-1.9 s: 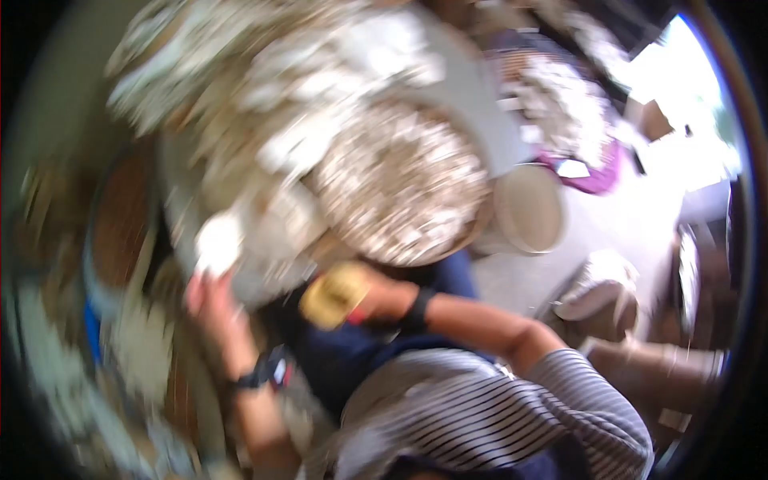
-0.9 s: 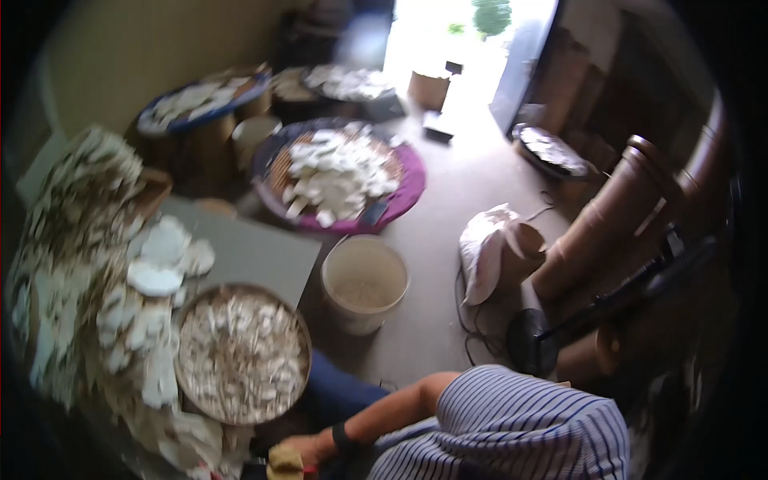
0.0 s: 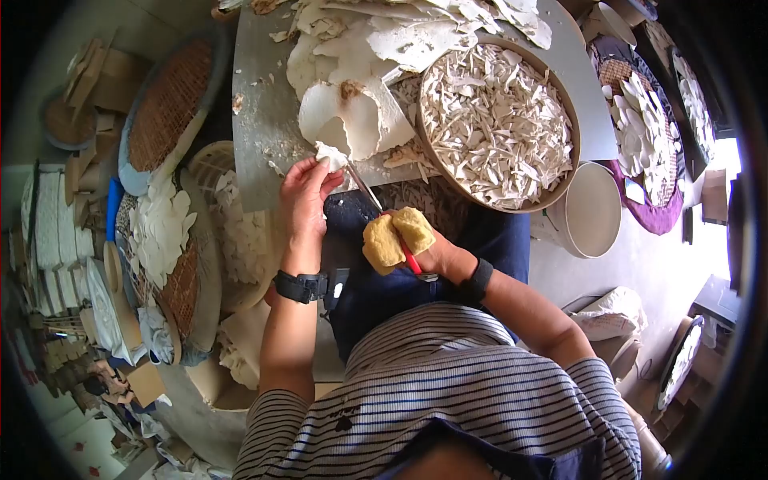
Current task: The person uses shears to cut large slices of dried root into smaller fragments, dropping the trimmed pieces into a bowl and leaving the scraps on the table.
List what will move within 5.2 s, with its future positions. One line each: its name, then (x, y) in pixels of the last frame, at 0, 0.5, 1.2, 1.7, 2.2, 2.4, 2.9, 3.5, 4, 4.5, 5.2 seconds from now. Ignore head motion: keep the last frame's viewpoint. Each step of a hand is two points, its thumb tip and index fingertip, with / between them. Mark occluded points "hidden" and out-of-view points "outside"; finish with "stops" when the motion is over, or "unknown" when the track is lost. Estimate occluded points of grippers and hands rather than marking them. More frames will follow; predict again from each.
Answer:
red shears with yellow padded handles: (391, 232) (397, 228) (411, 235) (413, 238) (414, 246) (408, 257) (401, 295) (423, 263) (423, 242) (418, 241) (419, 232)
small white root fragment: (330, 156) (344, 161) (370, 175) (372, 178) (367, 186) (311, 204) hidden hidden hidden hidden hidden
medium white root slice: (332, 133) (332, 133) (332, 133) (332, 133) (332, 133) (332, 133) (345, 157) (356, 184) (395, 198) (391, 187) (397, 189)
left hand: (325, 162)/(322, 159) (337, 166)/(335, 158) (366, 177)/(357, 171) (369, 180)/(360, 172) (360, 185)/(360, 178) (296, 204)/(297, 196) (337, 164)/(314, 150) (331, 194)/(313, 184) (364, 202)/(349, 180) (371, 190)/(359, 166) (374, 190)/(360, 171)
right hand: (384, 256)/(373, 225) (386, 247)/(376, 225) (401, 252)/(395, 231) (404, 255)/(398, 231) (405, 264)/(402, 248) (404, 275)/(401, 256) (395, 303)/(396, 285) (418, 285)/(412, 261) (412, 260)/(408, 243) (407, 270)/(405, 247) (410, 249)/(403, 231)

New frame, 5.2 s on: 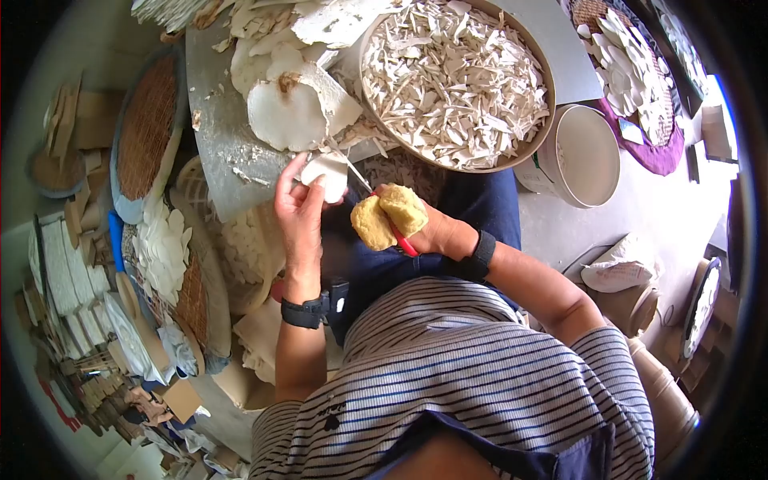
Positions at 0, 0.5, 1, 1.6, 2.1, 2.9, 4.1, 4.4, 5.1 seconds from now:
red shears with yellow padded handles: (383, 210) (384, 212) (389, 218) (384, 223) (379, 234) (389, 234) (386, 218) (375, 216) (373, 213)
medium white root slice: (325, 176) (329, 173) (328, 180) (316, 173) (300, 203) hidden hidden hidden hidden
large round root slice: (287, 113) (287, 113) (287, 113) (287, 113) (287, 113) (279, 116) (272, 143) (299, 140) (313, 139)
left hand: (322, 178)/(307, 161) (319, 177)/(311, 157) (320, 181)/(321, 163) (313, 176)/(304, 159) (288, 206)/(282, 187) (269, 135)/(241, 127) (254, 165)/(247, 155) (295, 169)/(251, 152) (301, 165)/(277, 146)
right hand: (377, 229)/(366, 213) (381, 230)/(371, 213) (384, 241)/(375, 219) (377, 241)/(372, 226) (379, 259)/(374, 239) (385, 255)/(383, 236) (383, 246)/(369, 217) (371, 239)/(358, 227) (363, 235)/(353, 224)

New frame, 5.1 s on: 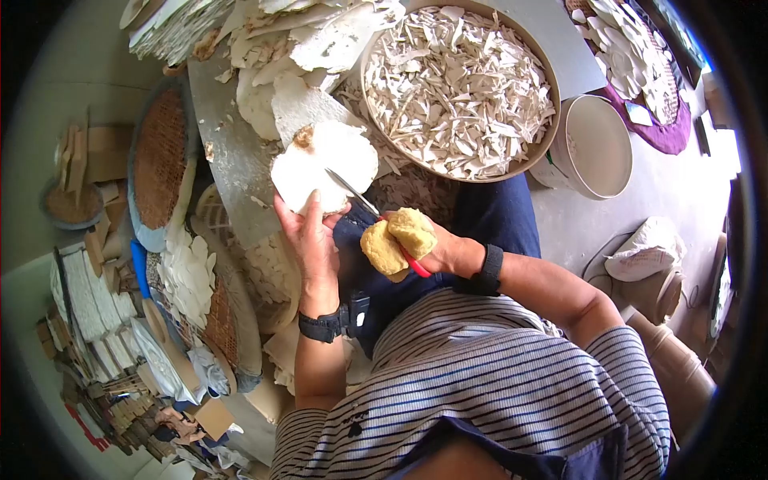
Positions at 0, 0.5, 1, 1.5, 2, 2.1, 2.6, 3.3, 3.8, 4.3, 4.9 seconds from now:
red shears with yellow padded handles: (390, 233) (390, 231) (388, 237) (383, 235) (376, 228) (373, 226) (367, 224) (381, 242) (417, 228) stops
large round root slice: (324, 167) (306, 163) (280, 169) (303, 177) (298, 172) (297, 172) (299, 174) (290, 195) (347, 209) (353, 202) (352, 209)
left hand: (315, 193)/(290, 175) (274, 198)/(269, 173) (276, 198)/(282, 198) (296, 200)/(305, 204) (296, 195)/(300, 199) (296, 194)/(300, 200) (296, 194)/(300, 200) (295, 208)/(277, 189) (343, 223)/(318, 187) (344, 220)/(323, 194) (334, 218)/(315, 189)
right hand: (382, 255)/(372, 244) (389, 255)/(376, 244) (385, 257)/(371, 246) (371, 249)/(360, 238) (371, 255)/(355, 244) (369, 262)/(354, 251) (358, 260)/(341, 233) (378, 261)/(372, 244) (407, 256)/(395, 241) (412, 247)/(403, 235) (409, 243)/(399, 234)

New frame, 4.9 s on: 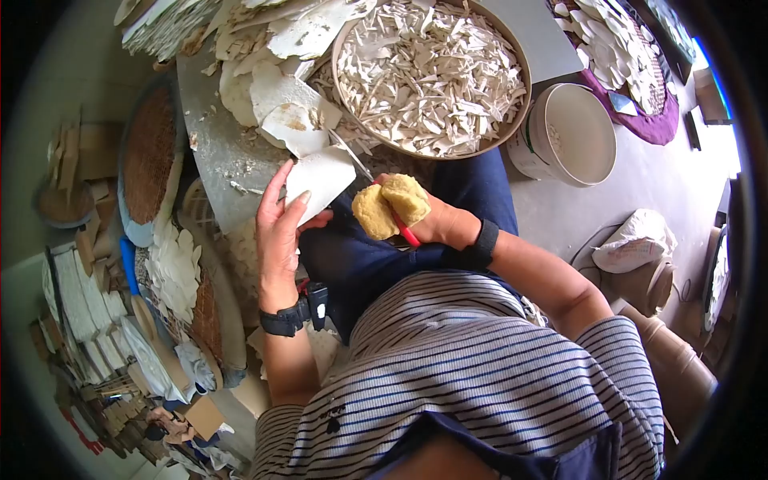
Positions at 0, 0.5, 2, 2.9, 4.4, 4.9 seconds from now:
red shears with yellow padded handles: (385, 199) (378, 219) (374, 213) (383, 217) (378, 251) (399, 248)
large round root slice: (318, 182) (298, 180) (309, 180) (303, 206) hidden hidden
large elongated root slice: (289, 94) (289, 94) (289, 94) (289, 94) (289, 94) (293, 116)
left hand: (301, 191)/(286, 167) (291, 184)/(267, 173) (304, 180)/(293, 158) (294, 196)/(299, 179) (217, 334)/(218, 323) (280, 128)/(257, 117)
right hand: (377, 218)/(367, 210) (373, 237)/(370, 226) (370, 235)/(364, 219) (387, 217)/(366, 208) (379, 277)/(372, 256) (391, 262)/(386, 246)

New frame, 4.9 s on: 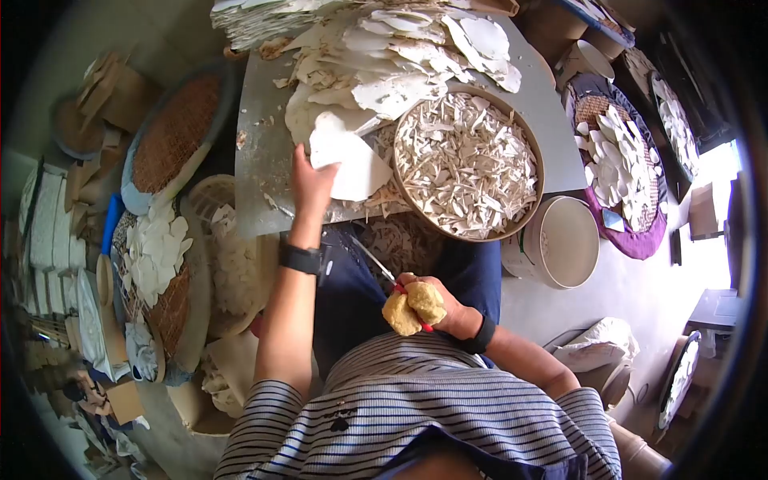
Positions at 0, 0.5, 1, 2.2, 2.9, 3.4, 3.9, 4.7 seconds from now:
red shears with yellow padded handles: (407, 299) (394, 300) (392, 299) (402, 303) (406, 286) (403, 287) (415, 284) hidden
large elongated root slice: (347, 160) (263, 262) (211, 387) hidden hidden hidden hidden (221, 398)
broad wavy-edged root slice: (302, 116) (302, 116) (302, 116) (302, 116) (329, 103) (331, 134) (322, 130) (322, 130)
left hand: (338, 166)/(319, 148) (251, 288)/(247, 272) (220, 398)/(206, 391) (382, 217)/(383, 198) (335, 98)/(340, 103) (304, 114)/(301, 113) (274, 143)/(276, 130) unknown
right hand: (398, 309)/(396, 295) (388, 314)/(383, 301) (388, 296)/(379, 294) (396, 311)/(393, 300) (397, 299)/(397, 287) (395, 301)/(394, 289) (412, 271)/(402, 279) unknown

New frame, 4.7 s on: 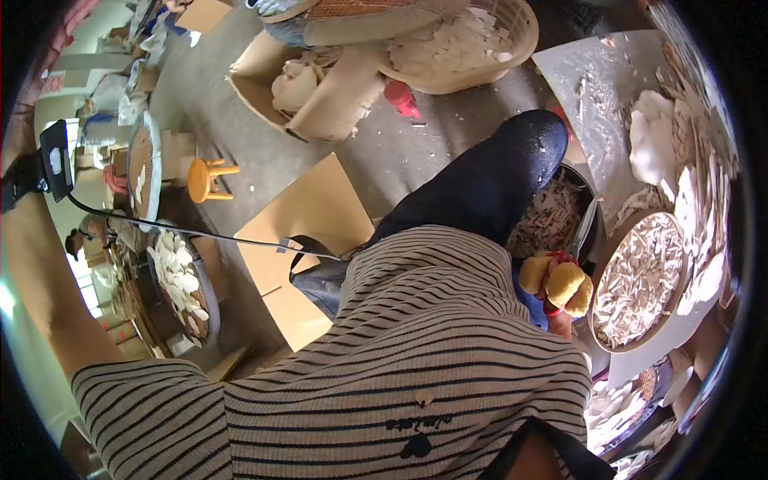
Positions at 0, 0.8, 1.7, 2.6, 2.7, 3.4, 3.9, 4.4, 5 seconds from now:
dark mesh bag with strap: (320, 286) (320, 286) (320, 286) (314, 285) (312, 287) (325, 283) (314, 261) (314, 261) hidden

